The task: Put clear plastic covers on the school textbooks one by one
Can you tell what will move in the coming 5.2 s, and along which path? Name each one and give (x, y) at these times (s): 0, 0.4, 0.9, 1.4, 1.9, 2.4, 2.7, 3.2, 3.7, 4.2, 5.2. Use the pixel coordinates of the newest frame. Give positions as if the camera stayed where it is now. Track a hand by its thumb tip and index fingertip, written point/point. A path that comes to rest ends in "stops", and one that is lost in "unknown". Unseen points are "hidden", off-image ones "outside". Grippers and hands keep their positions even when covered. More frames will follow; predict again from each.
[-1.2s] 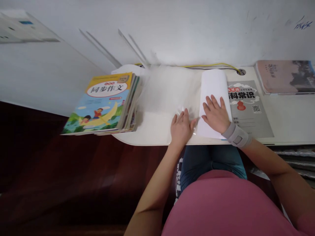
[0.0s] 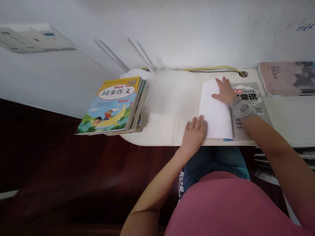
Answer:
white encyclopedia book with cartoon cover: (233, 110) (231, 111) (232, 112) (231, 112) (231, 112) (232, 112) (233, 112) (232, 111) (227, 111) stops
clear plastic book cover: (194, 110) (191, 111) (192, 112) (191, 113) (192, 113) (193, 112) (194, 112) (191, 113) (185, 114) (179, 117) (179, 117)
left hand: (199, 129)/(203, 121) (196, 110)/(199, 108) (198, 99)/(197, 91) (195, 97)/(195, 88) (199, 99)/(196, 90) (199, 97)/(196, 87) (199, 97)/(196, 85) (207, 124)/(207, 113) (188, 125)/(193, 117) (239, 139)/(228, 118) (234, 143)/(232, 130)
right hand: (212, 96)/(216, 80) (210, 99)/(211, 87) (212, 101)/(209, 90) (213, 101)/(209, 90) (200, 105)/(199, 98) (200, 111)/(199, 100) (201, 111)/(200, 101) (201, 107)/(198, 99) (222, 99)/(221, 88) (219, 103)/(216, 91) (219, 110)/(212, 104)

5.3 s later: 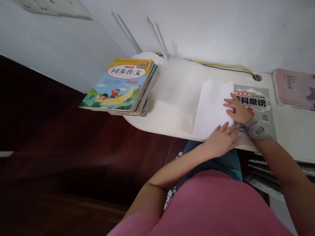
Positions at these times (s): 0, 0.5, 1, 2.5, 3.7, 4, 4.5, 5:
clear plastic book cover: (190, 110) (190, 110) (190, 110) (189, 107) (192, 112) (188, 111) (184, 113) (183, 110)
left hand: (237, 139)/(236, 126) (219, 95)/(215, 86) (220, 116)/(219, 104) (201, 119)/(194, 105) (201, 105)/(195, 109) (193, 104)/(190, 108) (184, 104)/(186, 107) (187, 121)/(185, 112)
right hand: (226, 110)/(221, 105) (227, 104)/(227, 92) (224, 124)/(228, 103) (227, 131)/(228, 112) (225, 127)/(230, 107) (222, 129)/(225, 110) (221, 129)/(226, 110) (214, 126)/(224, 110)

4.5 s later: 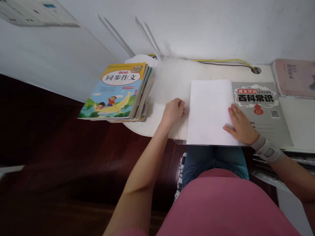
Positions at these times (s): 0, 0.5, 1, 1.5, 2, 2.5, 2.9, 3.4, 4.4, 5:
white encyclopedia book with cartoon cover: (235, 112) (234, 113) (232, 112) (256, 106) (248, 114) (245, 114) (231, 120) (236, 116) (234, 117) (234, 117)
clear plastic book cover: (184, 114) (183, 111) (181, 108) (247, 93) (251, 109) (247, 108) (233, 114) (238, 110) (235, 114) (235, 114)
left hand: (184, 105)/(186, 107) (188, 122)/(185, 113) (177, 119)/(172, 107) (243, 122)/(242, 84) (235, 120)/(232, 106) (226, 84)/(221, 88) (211, 90)/(209, 90) (223, 87)/(222, 78) (236, 104)/(234, 94) (231, 100)/(227, 90)
right hand: (223, 127)/(227, 107) (216, 125)/(224, 107) (210, 132)/(217, 115) (253, 134)/(250, 128) (258, 126)/(260, 111) (281, 100)/(278, 105) (267, 96)/(265, 96) (264, 91)/(264, 87) (239, 90)/(236, 92) (238, 99)/(236, 92)

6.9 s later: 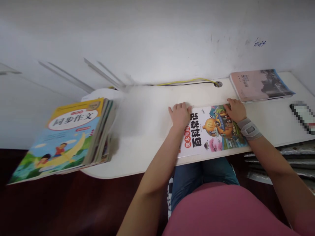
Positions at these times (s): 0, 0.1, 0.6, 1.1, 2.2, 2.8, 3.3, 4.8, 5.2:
white encyclopedia book with cartoon cover: (212, 130) (213, 130) (212, 129) (211, 128) (209, 129) (212, 130) (211, 133) (260, 84) (262, 84)
clear plastic book cover: (212, 128) (213, 127) (212, 126) (211, 125) (209, 128) (212, 129) (211, 133) (260, 84) (262, 84)
left hand: (191, 107)/(187, 104) (190, 108)/(187, 107) (197, 108)/(197, 101) (213, 102)/(210, 105) (180, 110)/(177, 113) (184, 107)/(181, 112) (179, 133)/(177, 136) (242, 86)/(235, 77) (252, 101)/(254, 95)
right hand: (226, 105)/(227, 100) (228, 104)/(227, 100) (233, 100)/(234, 93) (234, 98)/(234, 95) (212, 104)/(215, 103) (224, 111)/(223, 106) (223, 112)/(222, 106) (248, 122)/(245, 118) (248, 122)/(246, 118)

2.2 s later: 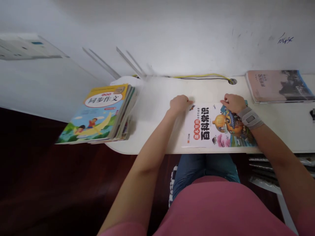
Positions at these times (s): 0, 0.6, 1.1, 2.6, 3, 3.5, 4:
white encyclopedia book with cartoon cover: (218, 125) (220, 126) (219, 128) (277, 85) (280, 84) (277, 88) (277, 88)
clear plastic book cover: (218, 123) (220, 124) (219, 128) (277, 85) (280, 84) (277, 88) (277, 88)
left hand: (191, 102)/(188, 106) (195, 101)/(192, 105) (189, 124)/(186, 126) (257, 86)/(251, 75) (266, 102)/(269, 96) (230, 113)/(232, 103) (169, 120)/(170, 122)
right hand: (223, 100)/(226, 101) (234, 109)/(234, 104) (234, 109)/(233, 104) (258, 124)/(255, 119) (258, 124)/(256, 119) (261, 124)/(260, 119) (231, 128)/(230, 121)

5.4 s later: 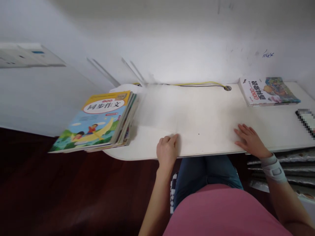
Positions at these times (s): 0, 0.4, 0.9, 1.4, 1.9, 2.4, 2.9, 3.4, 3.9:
yellow and blue composition book: (96, 120) (96, 120) (91, 122) (92, 126) (55, 100) (191, 112) (200, 116) (200, 118) (195, 119)
left hand: (174, 139)/(176, 135) (160, 131)/(160, 125) (122, 123)/(113, 116) (121, 124)/(120, 120) (30, 124)/(19, 104) (177, 113)/(175, 103) (188, 118)/(186, 109) (186, 120)/(184, 112) (182, 120)/(175, 112)
right hand: (235, 141)/(234, 130) (236, 135)/(235, 127) (238, 129)/(237, 123) (237, 129)/(236, 123) (235, 130)/(234, 124) stops

